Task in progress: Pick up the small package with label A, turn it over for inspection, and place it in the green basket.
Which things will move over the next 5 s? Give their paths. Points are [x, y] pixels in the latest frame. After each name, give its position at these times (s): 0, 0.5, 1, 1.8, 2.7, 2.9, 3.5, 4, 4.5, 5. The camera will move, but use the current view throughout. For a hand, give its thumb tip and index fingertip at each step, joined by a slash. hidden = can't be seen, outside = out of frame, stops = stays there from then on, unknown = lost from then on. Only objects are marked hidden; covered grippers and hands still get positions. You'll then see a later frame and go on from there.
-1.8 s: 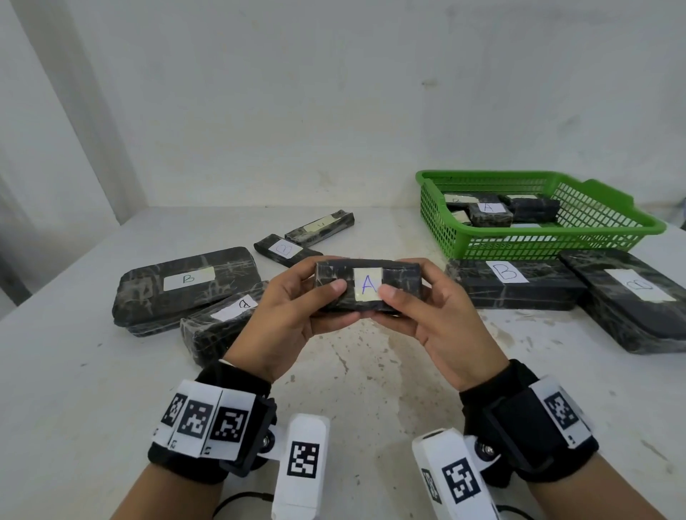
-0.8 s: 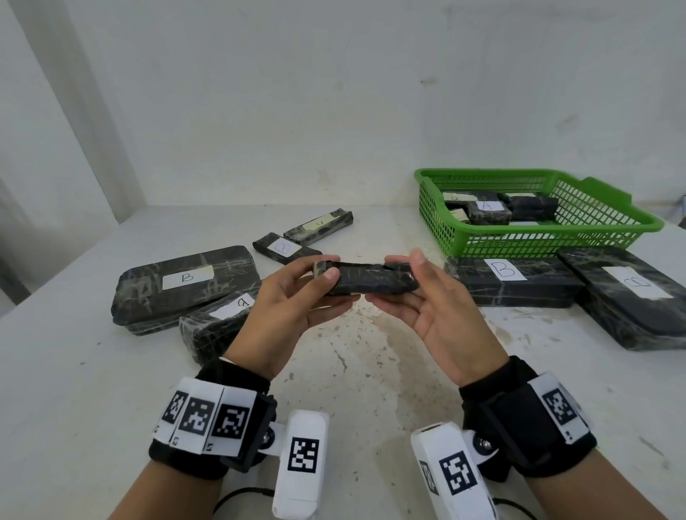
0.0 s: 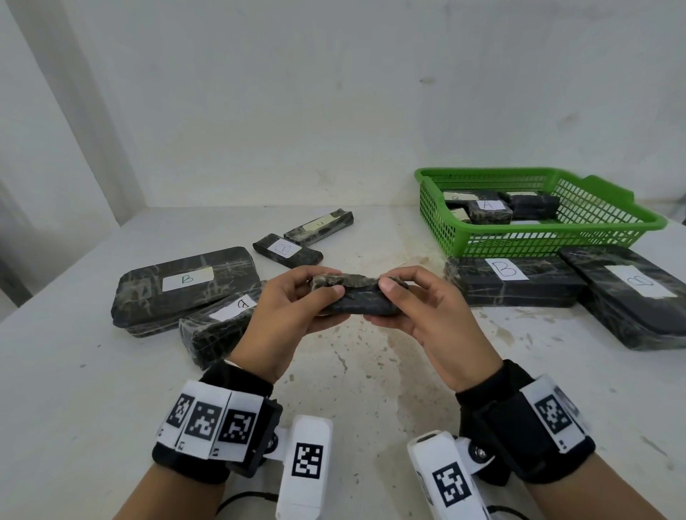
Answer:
small dark package with label A: [361, 295] [368, 296] [365, 280] [362, 272] [368, 279] [369, 282] [357, 277] [369, 283] [368, 287] [365, 288]
left hand: [337, 290]/[342, 278] [344, 290]/[348, 278] [332, 269]/[346, 267] [315, 256]/[344, 267] [329, 270]/[349, 270] [342, 277]/[346, 264] [333, 282]/[335, 261] [338, 275]/[346, 262] [338, 282]/[346, 269] [342, 292]/[344, 269]
right hand: [387, 284]/[379, 282] [380, 289]/[382, 287] [406, 269]/[386, 266] [415, 261]/[388, 266] [411, 267]/[393, 263] [412, 264]/[393, 265] [404, 264]/[390, 253] [414, 258]/[382, 260] [398, 268]/[373, 267] [382, 280]/[372, 270]

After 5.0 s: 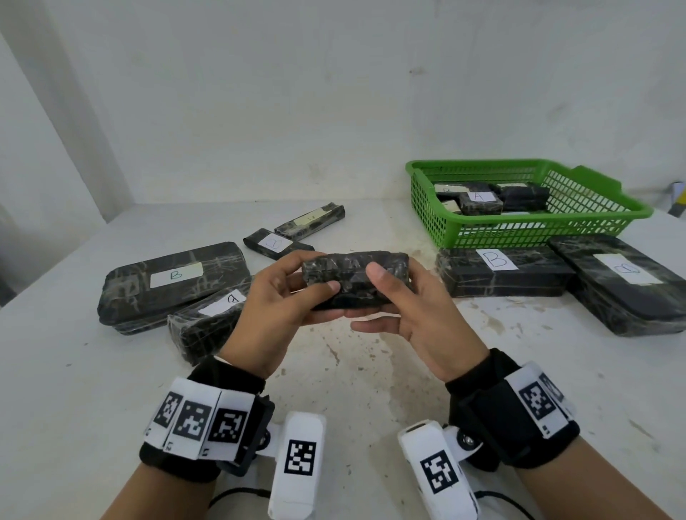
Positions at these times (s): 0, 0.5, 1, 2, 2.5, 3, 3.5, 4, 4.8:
small dark package with label A: [356, 280] [355, 275] [355, 278] [358, 258] [356, 266] [355, 275] [357, 273] [357, 278] [366, 285]
left hand: [333, 284]/[335, 261] [333, 282]/[335, 260] [328, 273]/[334, 272] [312, 253]/[322, 245] [310, 253]/[322, 258] [320, 270]/[326, 260] [325, 267]/[340, 265] [324, 263]/[343, 266] [331, 260]/[359, 275]
right hand: [372, 271]/[363, 262] [374, 267]/[368, 258] [387, 256]/[362, 260] [394, 264]/[376, 244] [412, 247]/[375, 253] [400, 252]/[374, 257] [391, 264]/[372, 263] [391, 258]/[378, 268] [385, 267]/[371, 272]

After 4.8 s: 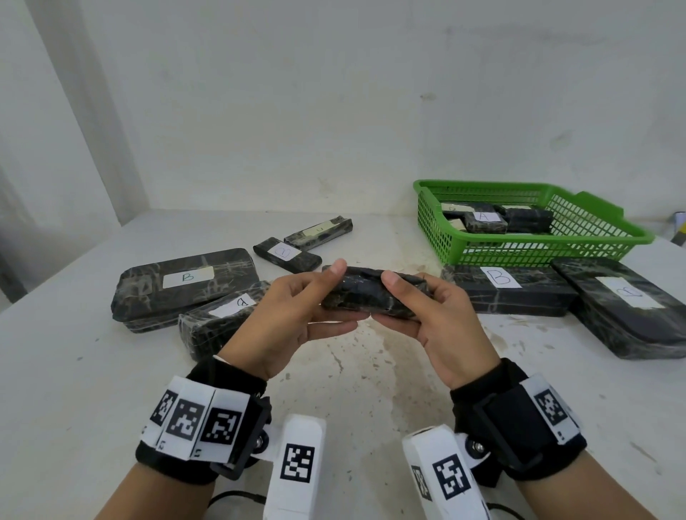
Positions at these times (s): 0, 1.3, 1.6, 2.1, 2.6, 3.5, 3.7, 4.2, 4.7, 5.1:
small dark package with label A: [373, 293] [364, 283] [362, 279] [375, 272] [366, 287] [368, 299] [371, 295] [364, 304] [353, 292] [355, 298]
left hand: [342, 266]/[367, 283] [333, 270]/[347, 266] [329, 268]/[334, 260] [337, 261]/[335, 240] [356, 284]/[364, 279] [358, 288]/[366, 291] [356, 284]/[366, 291] [362, 289]/[360, 302] [336, 269]/[335, 263] [341, 298]/[345, 259]
right hand: [392, 276]/[378, 281] [407, 261]/[382, 271] [412, 263]/[398, 252] [405, 273]/[384, 256] [396, 271]/[373, 266] [388, 277]/[373, 287] [395, 273]/[372, 283] [373, 291]/[366, 292] [363, 314]/[376, 259] [367, 295]/[364, 266]

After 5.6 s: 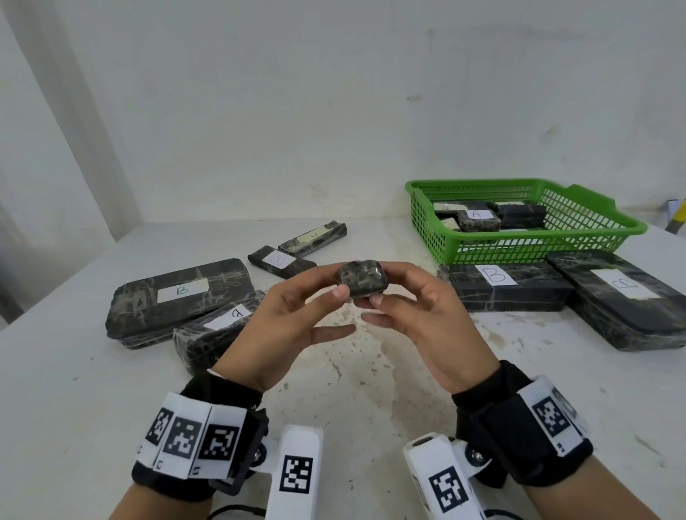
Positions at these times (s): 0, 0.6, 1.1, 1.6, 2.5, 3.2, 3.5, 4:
small dark package with label A: [362, 279] [364, 297] [367, 302] [367, 302] [352, 281] [362, 274] [372, 276] [430, 241]
left hand: [339, 288]/[358, 267] [341, 295]/[359, 286] [347, 296]/[361, 295] [344, 293]/[364, 297] [315, 275]/[340, 273] [315, 270]/[326, 243] [332, 291]/[332, 258] [398, 247]/[395, 222]
right hand: [376, 296]/[366, 272] [375, 278]/[359, 283] [378, 287]/[366, 297] [376, 293]/[367, 291] [381, 284]/[373, 266] [405, 272]/[397, 262] [414, 269]/[407, 259] [473, 235]/[467, 230]

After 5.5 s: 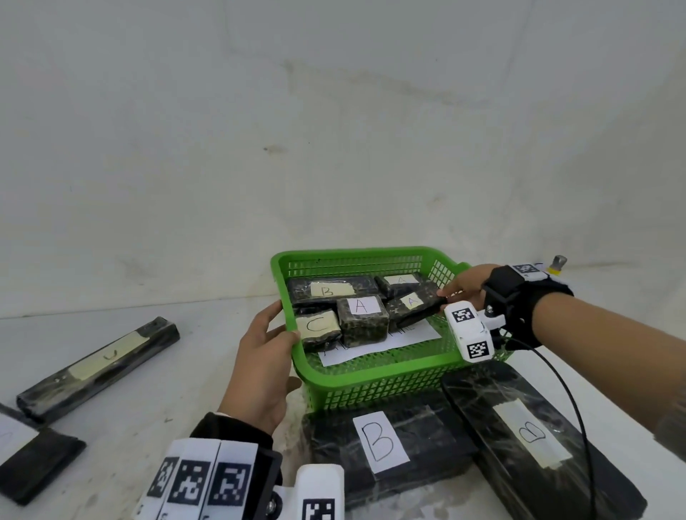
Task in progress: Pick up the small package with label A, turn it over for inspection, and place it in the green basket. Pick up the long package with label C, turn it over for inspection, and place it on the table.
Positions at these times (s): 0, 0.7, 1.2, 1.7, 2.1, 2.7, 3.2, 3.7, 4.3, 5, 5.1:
small dark package with label A: [415, 305] [413, 312] [411, 319] stops
small flat black package with label B: [21, 448] [21, 448] [21, 448] [21, 448] [21, 448] [10, 452] outside outside outside outside outside
left hand: [293, 337]/[295, 296] [295, 334]/[298, 295] [294, 337]/[294, 298] [210, 401]/[220, 395] outside outside outside outside outside outside outside

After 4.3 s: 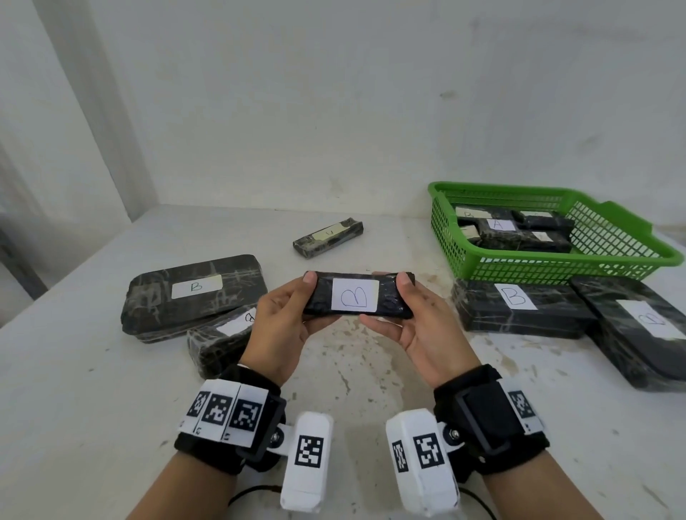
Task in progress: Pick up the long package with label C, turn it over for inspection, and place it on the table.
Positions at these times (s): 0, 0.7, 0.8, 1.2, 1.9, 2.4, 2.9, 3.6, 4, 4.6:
left hand: [310, 273]/[335, 278] [333, 286]/[342, 288] [335, 289]/[341, 288] [324, 286]/[335, 277] [326, 292]/[334, 278] [329, 291]/[339, 282] [329, 288]/[340, 282] [317, 282]/[330, 284] [321, 280]/[335, 281] [326, 283]/[332, 287]
right hand: [400, 273]/[372, 277] [385, 285]/[372, 282] [383, 287]/[370, 283] [383, 295]/[367, 275] [378, 291]/[369, 275] [370, 299]/[374, 282] [365, 308]/[377, 286] [406, 269]/[370, 274] [408, 270]/[378, 281] [406, 263]/[381, 282]

